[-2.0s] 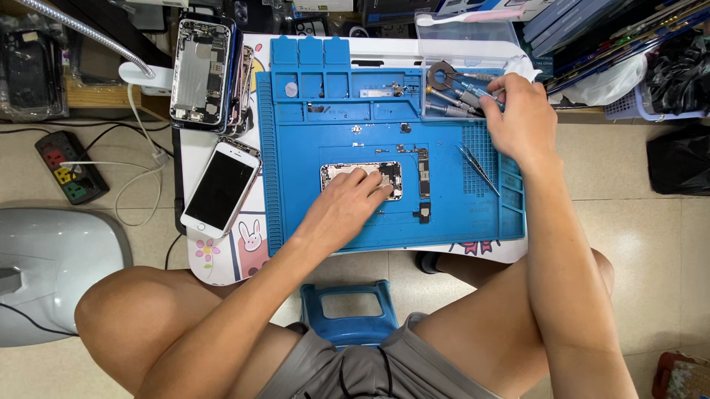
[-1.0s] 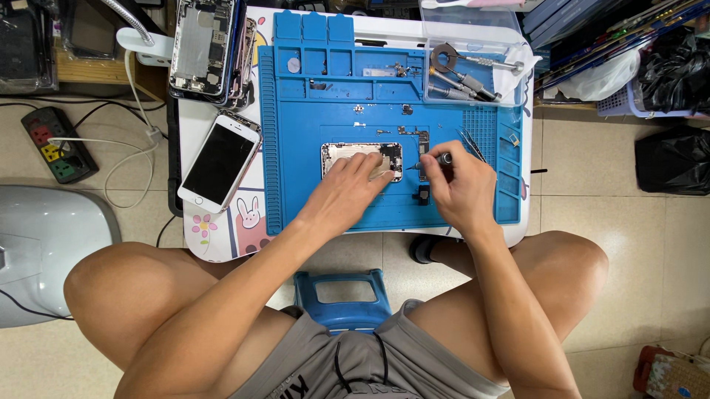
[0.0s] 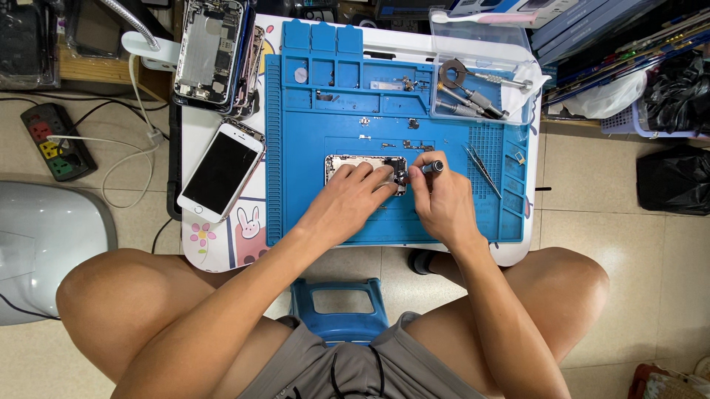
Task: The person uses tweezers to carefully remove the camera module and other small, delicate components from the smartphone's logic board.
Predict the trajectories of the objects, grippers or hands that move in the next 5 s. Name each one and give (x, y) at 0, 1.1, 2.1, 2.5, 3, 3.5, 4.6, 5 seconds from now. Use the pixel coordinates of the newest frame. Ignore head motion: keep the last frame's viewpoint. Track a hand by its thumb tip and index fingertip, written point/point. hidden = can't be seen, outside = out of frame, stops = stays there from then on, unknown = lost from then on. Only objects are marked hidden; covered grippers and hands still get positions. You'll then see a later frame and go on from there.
light blue precision screwdriver: (427, 168) (418, 168) (403, 166) (408, 169) (408, 169) (407, 170) (413, 175) (415, 174)
right hand: (415, 168)/(417, 170) (408, 172)/(423, 163) (408, 161)/(407, 159) (414, 163)/(408, 158) (410, 164)/(406, 155) (413, 167)/(409, 162) stops

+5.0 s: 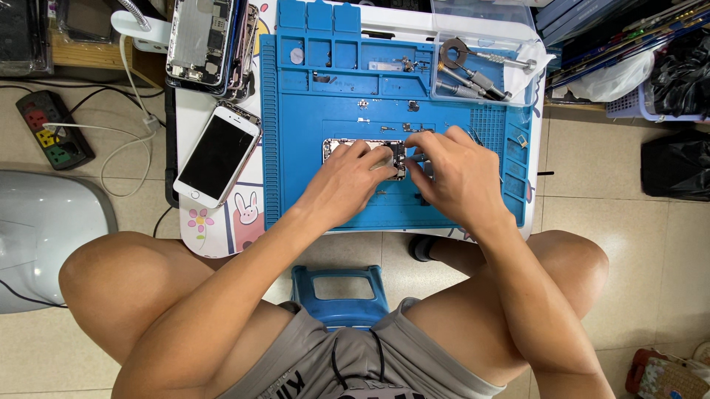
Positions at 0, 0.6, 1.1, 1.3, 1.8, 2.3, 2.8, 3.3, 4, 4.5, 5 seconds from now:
light blue precision screwdriver: (415, 157) (416, 157) (455, 143) (459, 142) (455, 142) (454, 144) (508, 125) (506, 123) (504, 130) stops
curved metal tweezers: (479, 145) (479, 145) (479, 145) (479, 145) (479, 145) (479, 145) (479, 145) (479, 145) (486, 147) (506, 183) (466, 197)
left hand: (375, 179)/(389, 177) (376, 179)/(389, 177) (382, 172)/(385, 165) (390, 159)/(392, 150) (390, 157)/(393, 153) (388, 156)/(392, 154) (390, 163)/(394, 164) (394, 163)/(396, 165) (398, 167)/(403, 171) stops
right hand: (411, 162)/(408, 146) (412, 164)/(409, 146) (439, 142)/(449, 126) (441, 139)/(454, 126) (435, 140)/(448, 128) (433, 141)/(447, 131) (499, 113)/(510, 113) (506, 129)/(513, 122) (481, 151)/(502, 137) (467, 174)/(461, 166) (424, 181)/(424, 181)

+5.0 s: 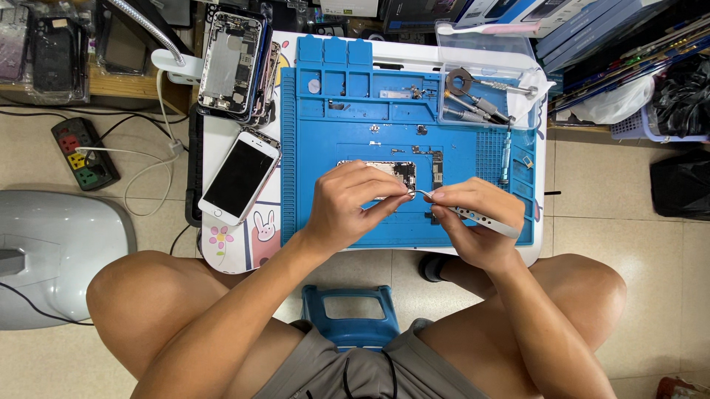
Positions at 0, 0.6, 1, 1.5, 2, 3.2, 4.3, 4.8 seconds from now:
curved metal tweezers: (470, 215) (470, 216) (466, 218) (461, 208) (431, 190) (433, 198) stops
left hand: (408, 191)/(409, 193) (407, 190)/(409, 194) (408, 191)/(410, 195) (402, 193)/(406, 195) (382, 195)/(382, 182) (392, 212)/(392, 189) stops
right hand: (431, 201)/(430, 201) (430, 200)/(428, 201) (430, 202)/(426, 203) (426, 198)/(425, 200) (407, 184)/(405, 182) (405, 192)/(406, 187) stops

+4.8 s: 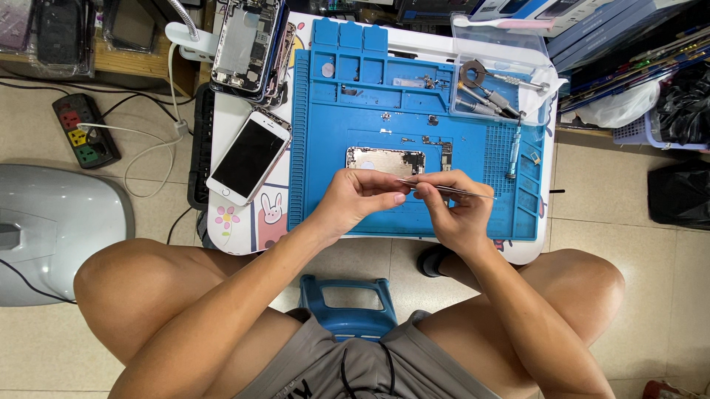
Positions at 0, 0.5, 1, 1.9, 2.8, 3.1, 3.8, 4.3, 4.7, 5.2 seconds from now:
curved metal tweezers: (446, 188) (443, 186) (403, 202) (455, 188) (405, 209) stops
left hand: (405, 200)/(404, 181) (392, 192)/(393, 173) (350, 177)/(359, 164) (366, 193)/(371, 177) (358, 191)/(370, 175) stops
right hand: (417, 182)/(418, 178) (415, 179)/(415, 177) (378, 195)/(374, 196) (425, 181)/(423, 182) (386, 201)/(385, 198) (382, 201)/(381, 197) stops

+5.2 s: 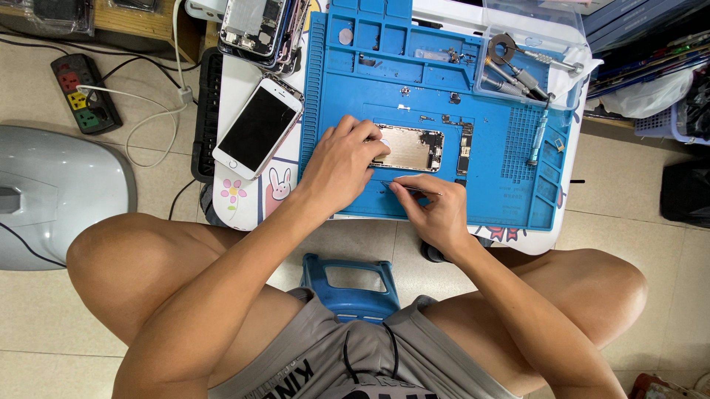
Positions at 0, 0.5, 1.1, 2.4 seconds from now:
curved metal tweezers: (413, 188) (453, 193) (471, 183) (415, 115)
left hand: (368, 170)/(381, 157) (379, 167)/(389, 152) (450, 148)/(458, 146) (431, 122)/(444, 113)
right hand: (396, 184)/(392, 181) (424, 177)/(425, 174) (434, 219)/(458, 164) (517, 40)/(517, 42)

